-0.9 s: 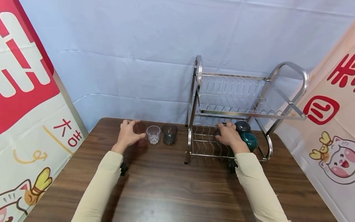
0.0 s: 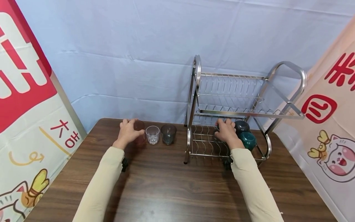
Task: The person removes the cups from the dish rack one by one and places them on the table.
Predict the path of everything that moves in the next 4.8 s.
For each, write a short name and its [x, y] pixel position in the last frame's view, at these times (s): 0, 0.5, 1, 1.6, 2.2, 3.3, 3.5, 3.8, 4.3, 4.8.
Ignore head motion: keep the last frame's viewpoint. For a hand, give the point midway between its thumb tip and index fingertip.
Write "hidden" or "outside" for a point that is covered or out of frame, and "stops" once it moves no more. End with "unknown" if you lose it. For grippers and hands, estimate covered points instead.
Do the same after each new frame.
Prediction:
smoky gray glass: [220, 129] [219, 129] [219, 129] [217, 132] [214, 138] [209, 146] [207, 148] [204, 149] [200, 152] [195, 155]
left hand: [145, 125] [145, 123] [142, 125] [144, 135] [150, 142] [166, 151] [169, 152] [174, 153] [181, 156] [184, 157]
right hand: [220, 129] [220, 129] [218, 129] [217, 132] [218, 135] [214, 144] [212, 147] [210, 149] [205, 151] [203, 153]

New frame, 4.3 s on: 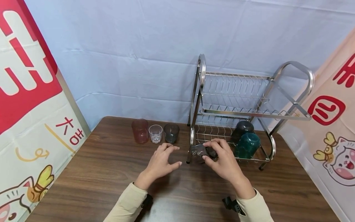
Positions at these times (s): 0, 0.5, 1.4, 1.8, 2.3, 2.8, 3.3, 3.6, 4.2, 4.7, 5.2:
smoky gray glass: [203, 152] [198, 155] [192, 155] [190, 155] [187, 157] [177, 157] [173, 157] [172, 155] [171, 152] [171, 148] [171, 147]
left hand: [184, 155] [187, 157] [188, 155] [189, 156] [186, 157] [179, 156] [179, 155] [179, 153] [178, 147] [178, 143] [178, 142]
right hand: [208, 151] [206, 153] [204, 152] [202, 152] [203, 152] [205, 157] [215, 158] [219, 156] [225, 153] [231, 149] [238, 145]

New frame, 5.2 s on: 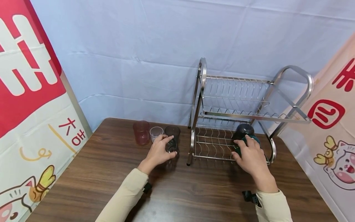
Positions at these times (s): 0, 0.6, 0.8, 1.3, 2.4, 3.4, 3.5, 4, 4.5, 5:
teal translucent cup: [248, 146] [247, 147] [246, 148] [246, 148] [247, 147] [239, 148] [237, 149] [230, 151] [223, 153] [216, 156]
left hand: [179, 144] [181, 142] [181, 142] [181, 142] [181, 141] [179, 151] [179, 151] [177, 154] stops
right hand: [239, 147] [244, 141] [246, 140] [247, 140] [251, 138] [246, 144] [245, 145] [241, 148] [238, 150] [232, 151]

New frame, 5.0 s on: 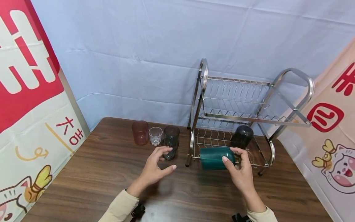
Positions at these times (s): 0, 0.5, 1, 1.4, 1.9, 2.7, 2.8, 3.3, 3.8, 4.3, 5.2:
teal translucent cup: [217, 158] [211, 159] [201, 161] [195, 161] [192, 161] [177, 161] [175, 161] [168, 159] [160, 158] [153, 158] [153, 151]
left hand: [178, 158] [181, 159] [186, 160] [187, 160] [185, 159] [175, 159] [174, 158] [168, 155] [163, 155] [159, 154] [161, 144]
right hand: [231, 153] [226, 153] [216, 154] [211, 156] [209, 157] [209, 164] [210, 163] [214, 159] [220, 155] [226, 149] [235, 140]

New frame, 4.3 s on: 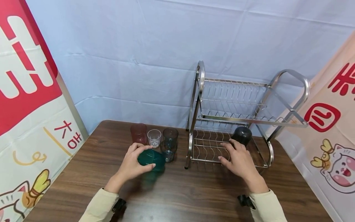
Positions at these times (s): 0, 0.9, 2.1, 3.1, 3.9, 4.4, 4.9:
teal translucent cup: [152, 160] [152, 153] [154, 150] hidden [154, 150] stops
black translucent cup: [241, 136] [241, 136] [239, 135] [239, 136] [237, 137] [235, 140] [234, 144]
left hand: [158, 157] [159, 146] [163, 142] unknown
right hand: [225, 151] [233, 141] [239, 133] [242, 132] [241, 132] [240, 136] [239, 139]

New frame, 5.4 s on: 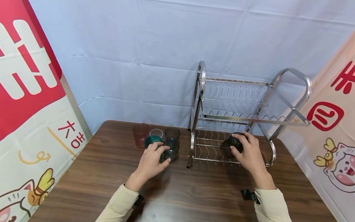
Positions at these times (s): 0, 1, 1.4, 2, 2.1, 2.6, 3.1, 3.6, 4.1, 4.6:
black translucent cup: [231, 146] [222, 150] [215, 153] [203, 156] [202, 156] [199, 157] [194, 157] [184, 161] [172, 161] [163, 164]
left hand: [174, 154] [190, 157] [190, 158] [191, 157] [191, 156] [191, 156] [186, 157] [180, 159] [171, 159] [164, 160]
right hand: [237, 142] [229, 148] [224, 151] [217, 152] [216, 152] [214, 153] [212, 154] [203, 159] [196, 157] [195, 159]

